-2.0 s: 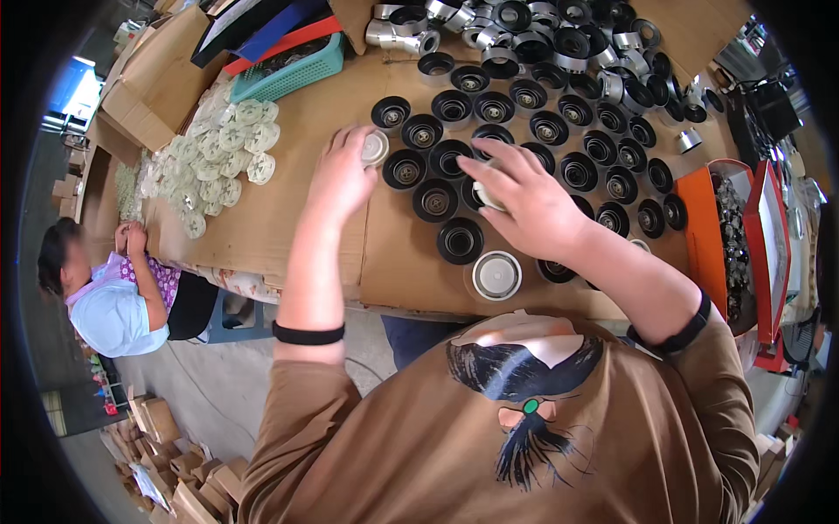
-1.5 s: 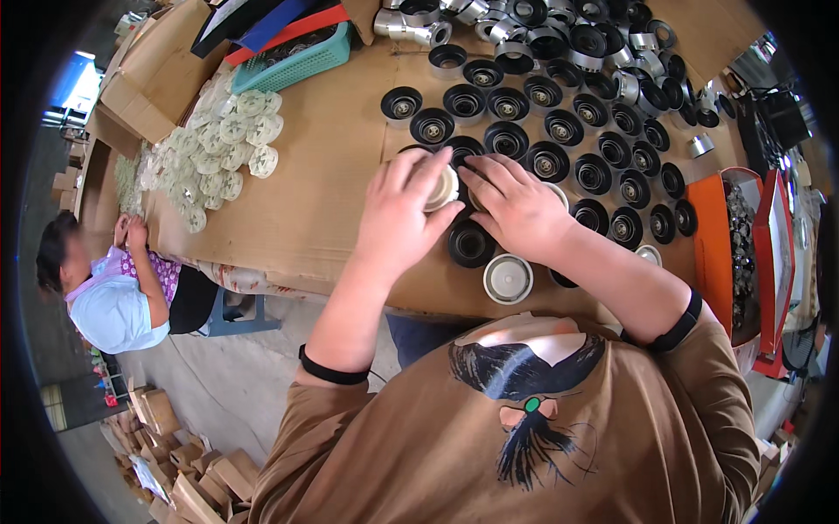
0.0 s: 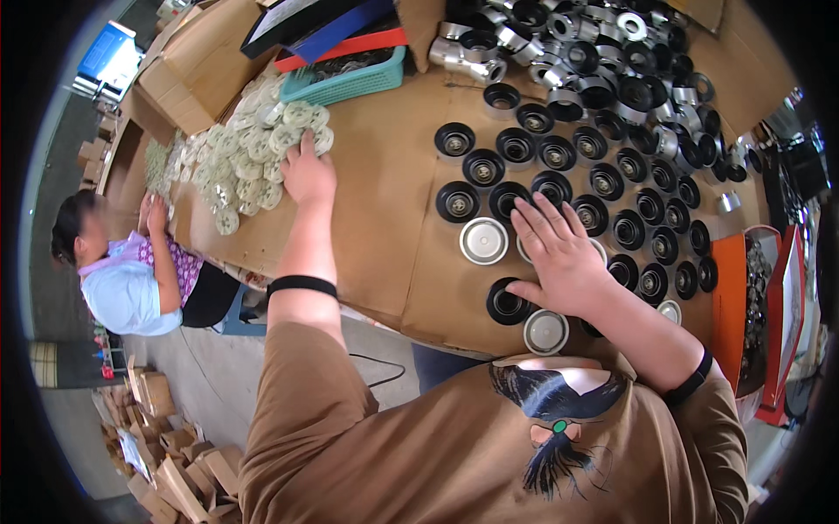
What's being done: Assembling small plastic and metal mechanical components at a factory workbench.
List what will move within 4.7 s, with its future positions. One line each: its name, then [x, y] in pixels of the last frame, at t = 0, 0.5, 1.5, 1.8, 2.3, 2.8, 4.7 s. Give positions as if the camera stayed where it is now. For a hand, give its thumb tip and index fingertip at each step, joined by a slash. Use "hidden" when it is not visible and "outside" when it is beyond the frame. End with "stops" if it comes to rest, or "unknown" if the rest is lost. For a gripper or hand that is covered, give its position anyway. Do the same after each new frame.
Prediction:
white plastic round insert: hidden [395, 196] [480, 302] [510, 299] [519, 289] stops
white plastic round insert: hidden hidden [635, 259] [624, 276] stops
white plastic round insert: hidden hidden [483, 240] [483, 240] [483, 240] [481, 237] [459, 203]
left hand: [323, 155]/[307, 132] [384, 219]/[385, 183] [467, 310]/[462, 248] [522, 320]/[498, 291] [513, 316]/[518, 273] [473, 260]/[499, 207] [363, 164]/[347, 133]
right hand: [513, 285]/[521, 213] [530, 283]/[536, 216] [648, 264]/[629, 233] [612, 300]/[620, 257] [600, 304]/[616, 251] [604, 304]/[618, 249] [600, 310]/[612, 253]

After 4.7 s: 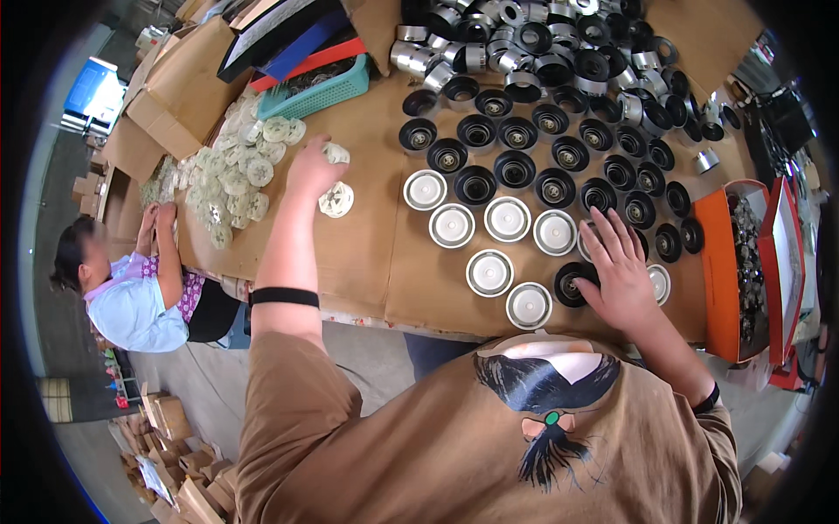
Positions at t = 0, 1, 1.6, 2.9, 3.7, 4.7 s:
white plastic round insert: hidden [329, 225] [468, 167] [486, 189] stops
white plastic round insert: [334, 155] [613, 203] [601, 195] hidden hidden hidden
white plastic round insert: [337, 199] [337, 199] [337, 199] [350, 160] [416, 135] [421, 133]
left hand: [342, 167]/[325, 139] [340, 224]/[310, 201] [481, 180]/[468, 153] [369, 172]/[341, 146] [423, 150]/[396, 113] [217, 187]/[224, 181]
right hand: [583, 282]/[587, 223] [603, 218]/[599, 176] [594, 214]/[592, 173] [577, 244]/[592, 185] [580, 245]/[592, 184] [589, 256]/[610, 193]

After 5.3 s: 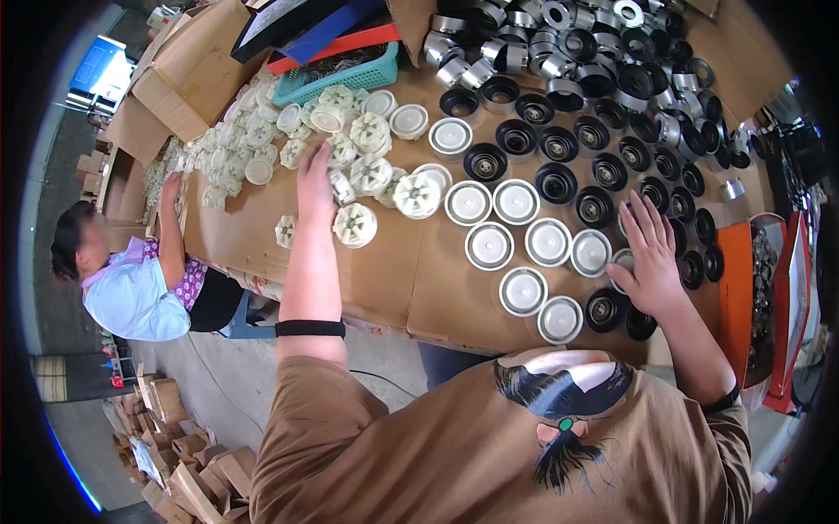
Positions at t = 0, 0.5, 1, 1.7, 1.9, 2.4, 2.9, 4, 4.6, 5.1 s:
white plastic round insert: [287, 231] [328, 227] [376, 194] [490, 158] [488, 162] [484, 167] stops
white plastic round insert: [417, 195] [417, 195] [469, 200] [552, 173] [553, 176] [556, 179] stops
white plastic round insert: [354, 225] [354, 225] [354, 225] [354, 225] [354, 225] [397, 231] [514, 253] [519, 135] stops
left hand: [323, 145]/[322, 140] [334, 238]/[317, 204] [392, 192]/[362, 159] [491, 186]/[488, 145] [499, 198]/[487, 149] [418, 222]/[395, 182] [495, 251]/[482, 197] [515, 161]/[502, 123] [405, 195]/[414, 152] [387, 206]/[396, 166]
right hand: [609, 267]/[627, 204] [465, 222]/[446, 168] [472, 229]/[461, 181] [557, 204]/[563, 179] [557, 209]/[555, 171] [551, 213]/[542, 166] [516, 204]/[484, 208] [608, 182]/[609, 162] [612, 195]/[612, 181] [608, 194]/[614, 184]

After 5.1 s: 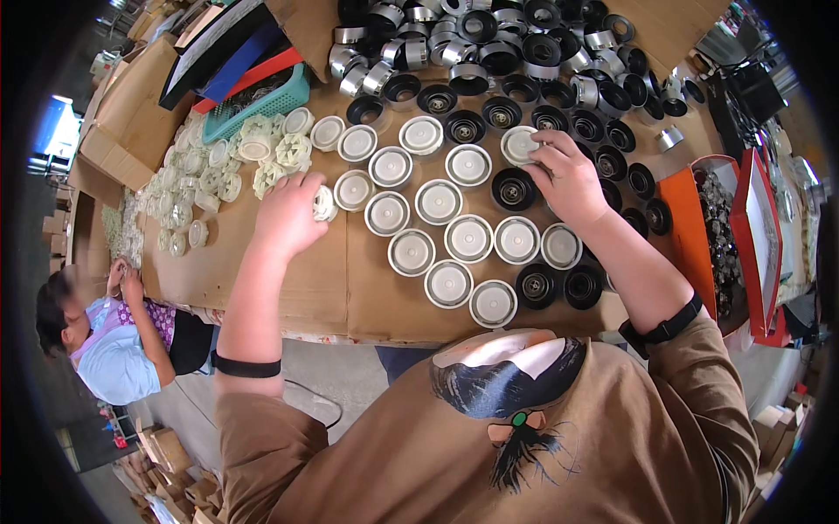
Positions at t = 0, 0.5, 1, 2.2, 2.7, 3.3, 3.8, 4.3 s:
white plastic round insert: [319, 203] [364, 221] [522, 189] stops
white plastic round insert: hidden hidden [577, 170] [568, 152] [580, 151] stops
white plastic round insert: hidden hidden hidden hidden hidden [304, 190] [522, 276] [562, 245]
left hand: [317, 220]/[320, 181] [387, 243]/[356, 194] [526, 219]/[510, 161] [519, 227]/[514, 175] [342, 175]/[304, 138] [317, 206]/[294, 173] [526, 288]/[537, 239] [553, 221]/[560, 203]
right hand: [529, 168]/[534, 156] [526, 182]/[527, 160] [558, 185]/[565, 146] [569, 180]/[564, 149] [581, 181]/[578, 136] [527, 243]/[508, 196] [565, 237]/[507, 236] [639, 277]/[602, 256]

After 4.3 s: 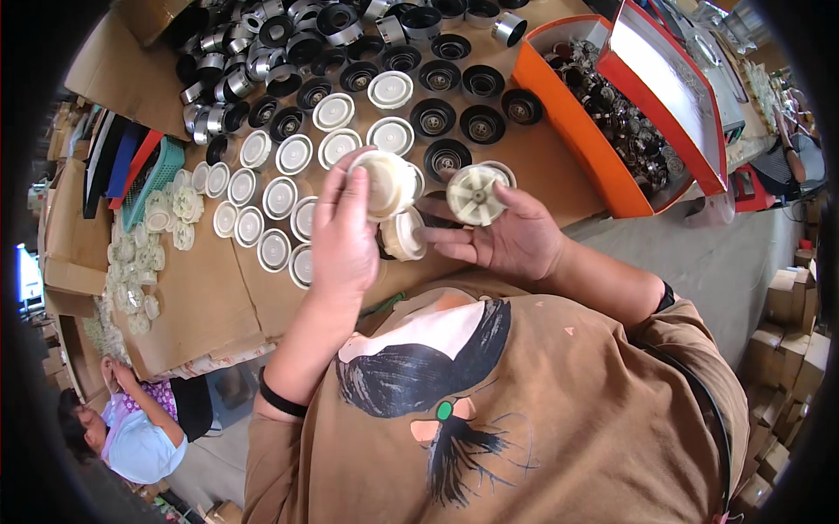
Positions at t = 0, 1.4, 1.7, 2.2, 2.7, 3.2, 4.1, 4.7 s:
white plastic round insert: [380, 185] hidden hidden [385, 234] stops
white plastic round insert: [477, 195] [436, 152] stops
white plastic round insert: [404, 233] [439, 207] [456, 200] [449, 205] [431, 209] stops
white plastic round insert: hidden hidden hidden hidden hidden hidden [426, 295] [444, 288]
white plastic round insert: hidden hidden hidden hidden hidden [201, 210] [301, 217] [361, 241]
left hand: [353, 168]/[367, 148] [432, 256]/[423, 193] [449, 260]/[433, 187] [212, 199]/[179, 197] [212, 200]/[179, 191] [206, 216]/[187, 200] [338, 223]/[324, 170] [371, 260]/[366, 205]
right hand: [489, 179]/[438, 176] [474, 225]/[444, 210] [483, 214]/[472, 210] [478, 225]/[469, 221] [458, 236]/[428, 216] [456, 224]/[430, 198] [376, 225]/[347, 222] [455, 286]/[399, 278]

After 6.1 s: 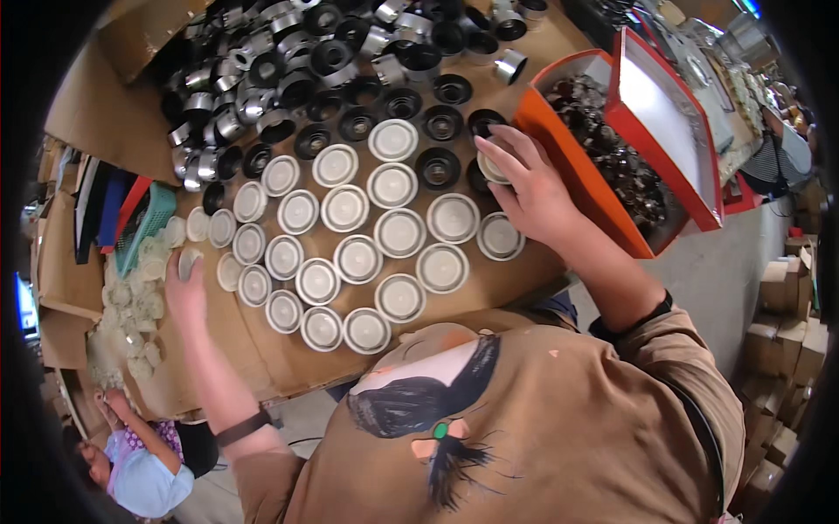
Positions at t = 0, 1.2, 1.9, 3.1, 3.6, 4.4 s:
white plastic round insert: [496, 162] [494, 180] [491, 176] [491, 176] hidden hidden
white plastic round insert: [189, 265] [267, 157] stops
white plastic round insert: hidden hidden [166, 251] [370, 120] stops
white plastic round insert: hidden hidden hidden [492, 224] [495, 179] [446, 170]
left hand: [198, 258]/[177, 249] [282, 152]/[251, 129] [188, 235]/[149, 242] [471, 228]/[459, 140] [195, 213]/[187, 205] [225, 278]/[195, 266]
right hand: [501, 182]/[486, 137] [500, 205]/[479, 156] [478, 219]/[464, 158] [525, 200]/[475, 190] [502, 205]/[489, 159] [452, 197]/[437, 152]

